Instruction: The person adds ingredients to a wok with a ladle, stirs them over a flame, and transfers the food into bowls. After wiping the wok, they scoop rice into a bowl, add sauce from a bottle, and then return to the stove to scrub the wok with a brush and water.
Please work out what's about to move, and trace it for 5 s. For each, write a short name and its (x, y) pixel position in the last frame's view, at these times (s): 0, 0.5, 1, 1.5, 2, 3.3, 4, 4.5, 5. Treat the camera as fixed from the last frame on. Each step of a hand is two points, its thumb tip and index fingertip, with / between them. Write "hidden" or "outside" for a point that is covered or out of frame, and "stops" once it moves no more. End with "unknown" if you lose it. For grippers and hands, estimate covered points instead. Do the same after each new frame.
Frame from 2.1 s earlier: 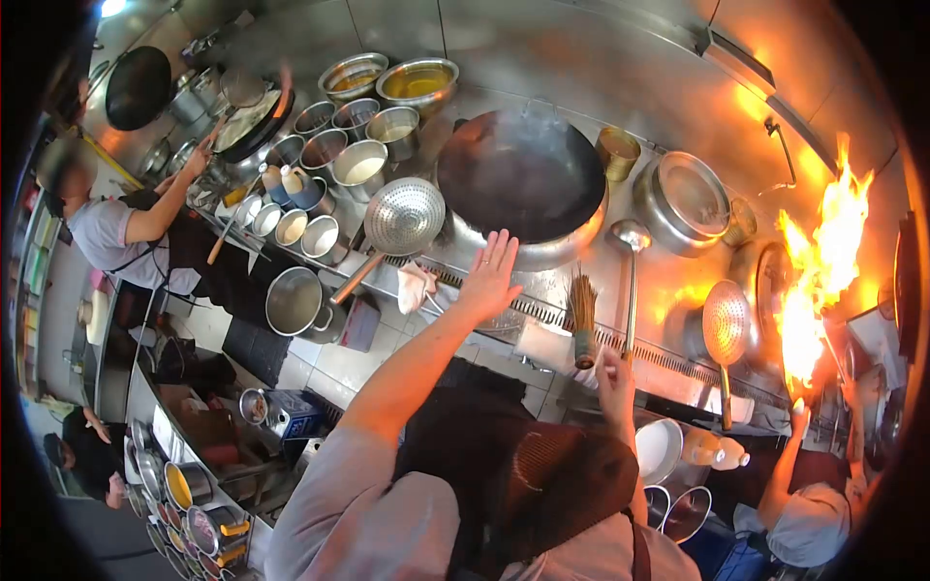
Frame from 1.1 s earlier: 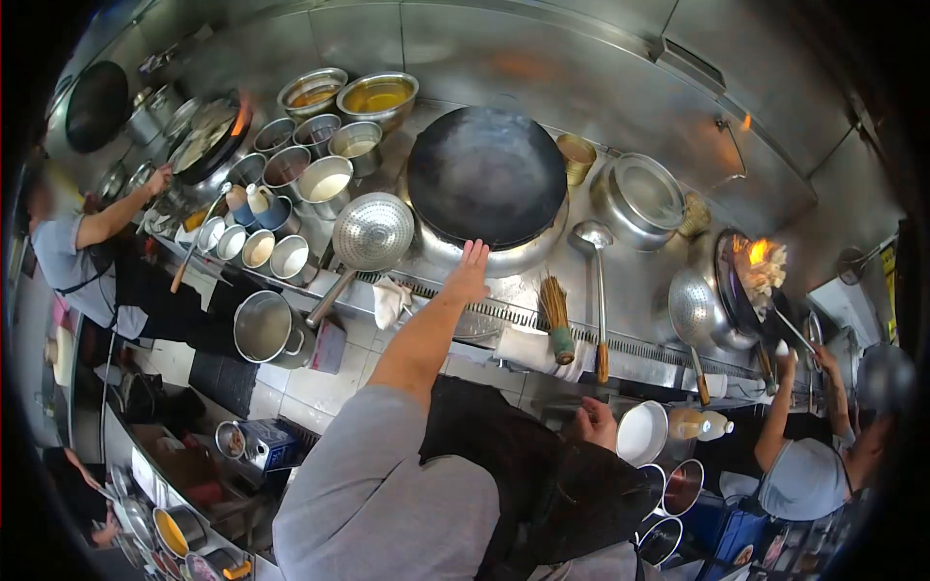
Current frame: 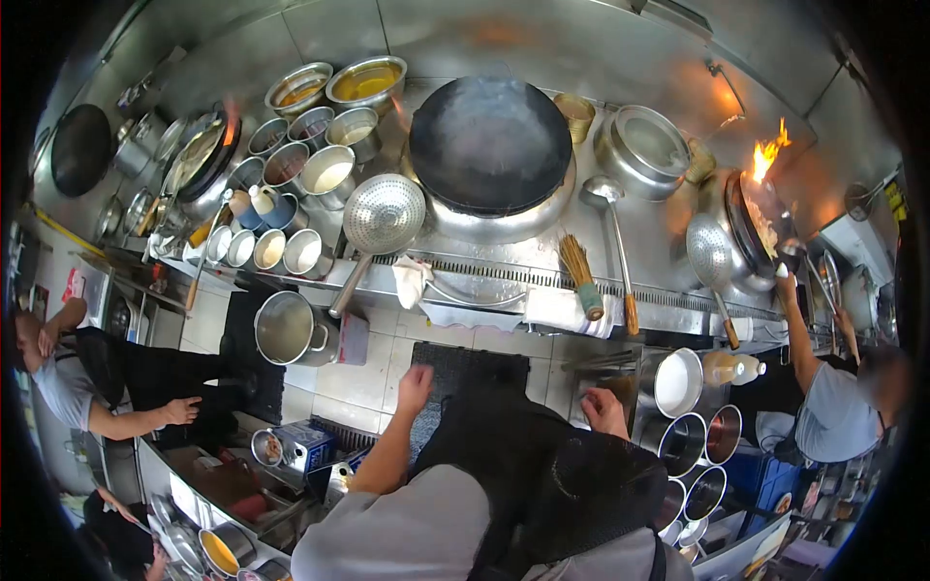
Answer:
small folded white cloth: (411, 280) (411, 280) (411, 280) (411, 280) (411, 280) (411, 280) (410, 284) (400, 270) (460, 232)
left hand: (430, 372)/(427, 374) (399, 421)/(401, 419) (418, 346)/(408, 332) (436, 317)/(422, 313) (437, 325)/(439, 321) (462, 359)/(459, 347) (408, 279)/(406, 273) (397, 264)/(408, 246) (449, 214)/(464, 217)
right hand: (585, 398)/(589, 386) (572, 393)/(574, 382) (580, 435)/(586, 426) (564, 419)/(567, 411) (441, 361)/(444, 358) (460, 379)/(458, 361) (525, 393)/(527, 379) (612, 336)/(623, 318) (627, 315)/(637, 288)

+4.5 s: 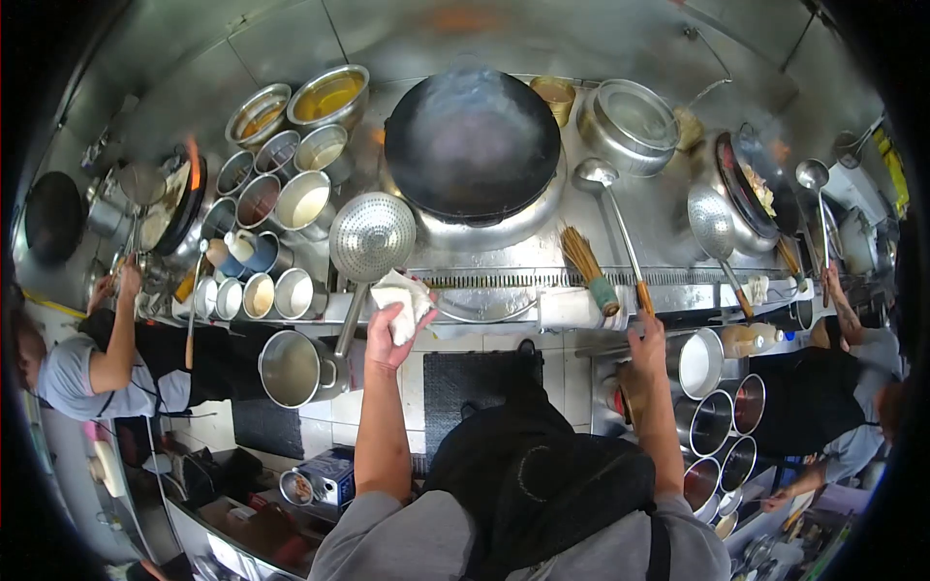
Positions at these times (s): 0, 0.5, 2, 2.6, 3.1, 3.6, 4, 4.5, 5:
long steel ladle with wooden handle: (622, 235) (613, 234) (670, 158) (551, 213) (608, 137) (666, 152) (670, 144) (574, 193) (568, 153)
small folded white cloth: (403, 304) (457, 247) (480, 236) stops
left hand: (399, 300)/(406, 275) (442, 230)/(458, 229) (472, 214)/(468, 221) stops
right hand: (632, 330)/(640, 309) (641, 302)/(647, 273) (699, 170)/(684, 170) (590, 231)/(583, 232) (624, 191)/(630, 168) (669, 171)/(669, 169) (701, 163)/(687, 161) (633, 207)/(622, 213) (588, 219)/(595, 194)

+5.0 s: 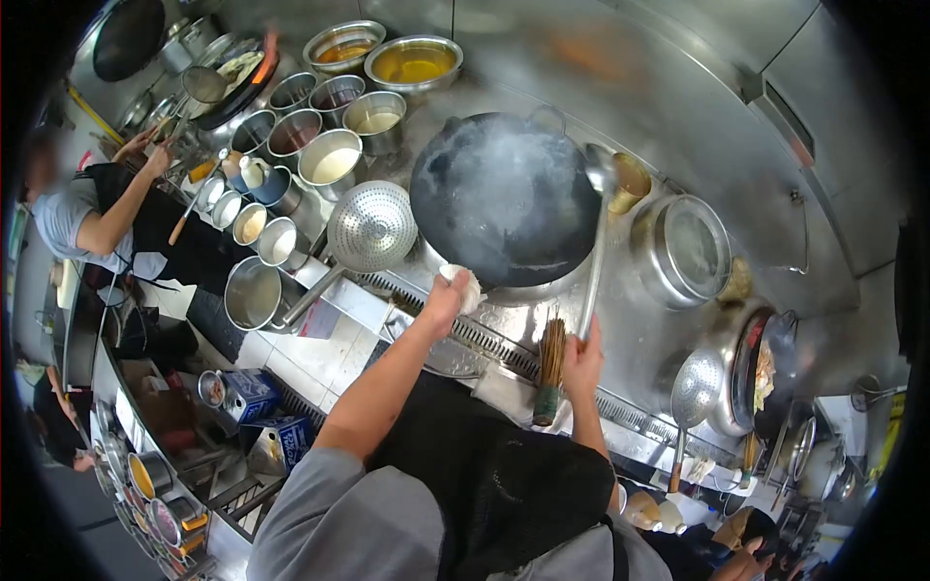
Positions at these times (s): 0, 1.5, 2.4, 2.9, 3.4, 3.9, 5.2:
large black wok: (506, 200) (489, 190) stops
long steel ladle with wooden handle: (594, 261) (567, 295) stops
bamboo wok brush with green grip: (551, 372) (537, 392) (584, 232) (484, 225) (485, 169) (492, 245) (479, 170)
right hand: (572, 336)/(595, 315) (533, 424)/(565, 405) (574, 257)/(591, 228) (490, 248)/(505, 229) (484, 197)/(503, 185) (508, 245)/(512, 236) (476, 171)/(484, 173)

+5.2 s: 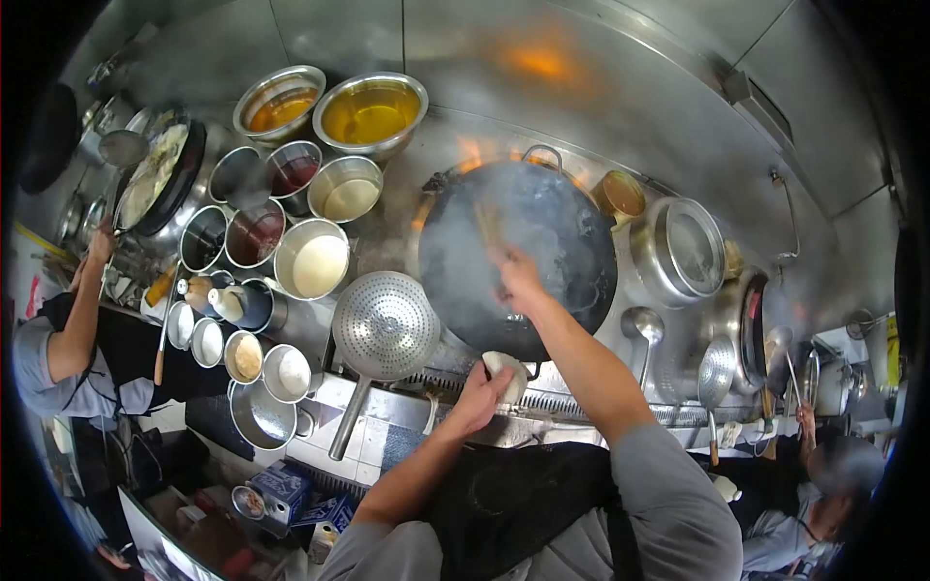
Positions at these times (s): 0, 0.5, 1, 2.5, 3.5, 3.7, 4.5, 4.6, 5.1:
bamboo wok brush with green grip: (496, 243) (550, 269) (588, 268) (537, 274) (578, 325) (530, 254) (561, 323) (586, 275) (524, 333)
right hand: (496, 249)/(498, 243) (553, 292)/(556, 270) (583, 286)/(588, 260) (546, 298)/(545, 272) (584, 341)/(581, 312) (531, 283)/(536, 261) (574, 340)/(570, 304) (587, 298)/(587, 265) (543, 349)/(538, 320)

